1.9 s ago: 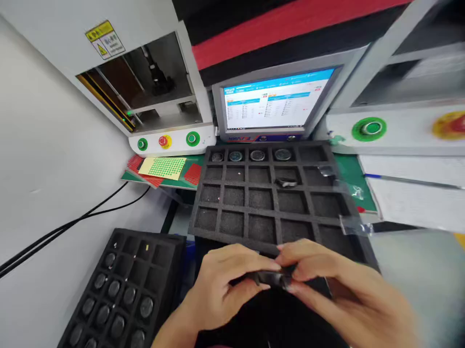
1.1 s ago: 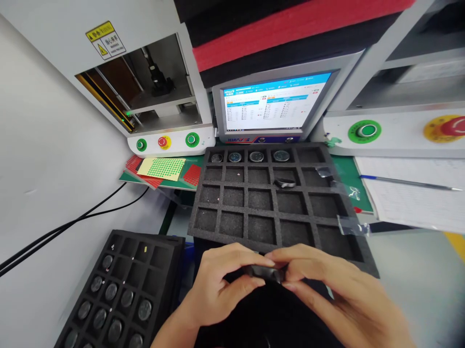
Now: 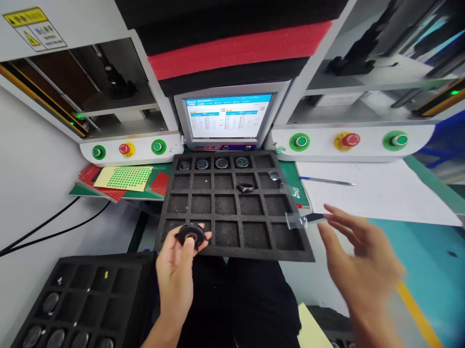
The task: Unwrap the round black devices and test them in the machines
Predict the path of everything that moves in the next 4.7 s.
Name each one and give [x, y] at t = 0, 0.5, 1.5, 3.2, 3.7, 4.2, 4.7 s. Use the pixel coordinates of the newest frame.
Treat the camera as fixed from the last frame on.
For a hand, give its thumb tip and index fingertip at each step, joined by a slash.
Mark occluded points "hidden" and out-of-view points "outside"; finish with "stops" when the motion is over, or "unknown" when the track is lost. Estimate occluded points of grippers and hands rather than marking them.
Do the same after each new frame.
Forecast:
round black smartwatch: [190, 235] [233, 250] [237, 250] [264, 160] stops
round black smartwatch: [246, 188] [246, 188] [246, 188] hidden [269, 202] [271, 335] [268, 342]
clear plastic film: [296, 220] [294, 247] [240, 255] hidden hidden hidden hidden
left hand: [193, 232]/[193, 230] [241, 245]/[234, 249] [232, 260]/[249, 248] [263, 170]/[256, 165] [288, 198]/[272, 206] outside outside/[282, 347]
right hand: [316, 226]/[327, 218] [308, 242]/[327, 233] [247, 256]/[264, 246] unknown

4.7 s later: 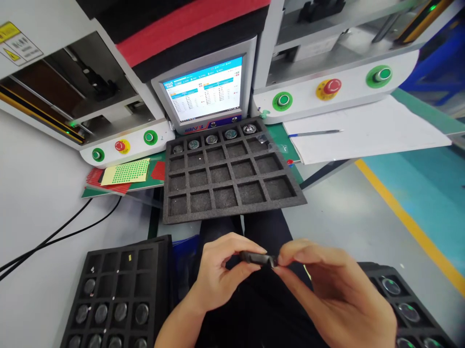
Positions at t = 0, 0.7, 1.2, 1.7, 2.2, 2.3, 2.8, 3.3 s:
round black smartwatch: [258, 258] [266, 267] [264, 256] [199, 197] [235, 199] [239, 201] [244, 214] [257, 211]
clear plastic film: [281, 149] [281, 149] [281, 149] [281, 149] [281, 145] [278, 172] [264, 231] [259, 222]
left hand: [263, 266]/[267, 257] [271, 276]/[275, 262] [270, 261]/[273, 250] [207, 195]/[210, 199] [235, 193]/[244, 197] [242, 193]/[247, 198] [253, 203]/[251, 210] [236, 205]/[263, 202]
right hand: [282, 267]/[295, 264] [292, 273]/[311, 286] [289, 264]/[305, 257] unknown

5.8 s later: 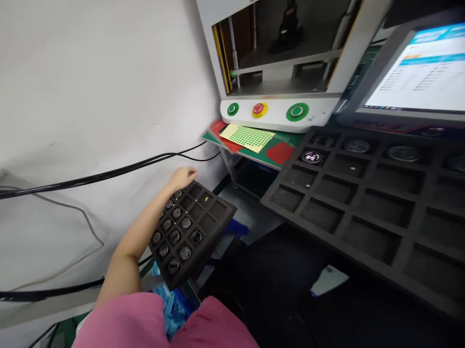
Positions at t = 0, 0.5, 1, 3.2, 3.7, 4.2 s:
round black smartwatch: hidden hidden [244, 214] [397, 174] stops
round black smartwatch: [169, 203] hidden hidden [169, 204] [167, 203] [270, 219]

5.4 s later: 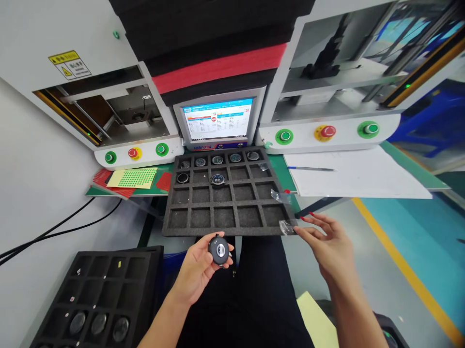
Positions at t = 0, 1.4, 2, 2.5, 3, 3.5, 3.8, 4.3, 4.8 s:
round black smartwatch: [219, 250] [228, 256] [238, 265] [233, 279] [234, 281] [239, 265] [258, 285] [263, 305] [264, 307]
left hand: [214, 252]/[222, 235] [233, 250]/[234, 252] [243, 262]/[245, 256] [263, 285]/[250, 281] [265, 286]/[253, 283] [229, 263]/[246, 248] [270, 329]/[265, 260] outside/[272, 277] outside/[276, 282]
right hand: [292, 223]/[311, 217] [271, 272]/[285, 265] [267, 278]/[280, 268] [264, 282]/[283, 271] [267, 284]/[294, 270] [272, 284]/[294, 279] [274, 293]/[286, 280] [275, 305]/[285, 294] [275, 306]/[285, 296]

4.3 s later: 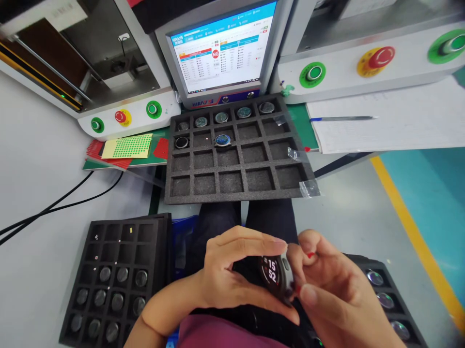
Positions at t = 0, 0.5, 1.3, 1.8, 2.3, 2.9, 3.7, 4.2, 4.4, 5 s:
left hand: [308, 327]/[293, 248] [308, 324]/[301, 255] [295, 305]/[300, 241] [282, 290]/[289, 253] unknown
right hand: [294, 277]/[304, 262] [296, 280]/[305, 264] [296, 271]/[289, 244] [306, 280]/[308, 253] unknown

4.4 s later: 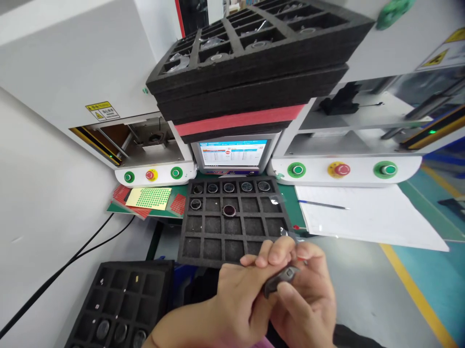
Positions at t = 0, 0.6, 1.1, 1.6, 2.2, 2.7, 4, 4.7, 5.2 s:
round black smartwatch: [229, 211] [229, 211] [229, 211] [231, 207] [277, 257] [305, 278] [295, 282] [301, 285] [302, 286]
round black smartwatch: [280, 280] [257, 246] [209, 197] [211, 192] stops
left hand: [278, 293]/[294, 261] [255, 245]/[260, 227] [210, 201]/[213, 192] [235, 213]/[237, 204] [292, 265]/[292, 268] [305, 301]/[323, 295] [312, 319]/[308, 252] [313, 317]/[320, 256] [315, 317]/[322, 259]
right hand: [290, 279]/[301, 263] [285, 252]/[298, 239] [317, 256]/[316, 260] [322, 260]/[315, 261] [294, 263]/[309, 242] [320, 268]/[330, 245] [308, 288]/[311, 306] [305, 287]/[314, 308] [309, 290]/[320, 311]

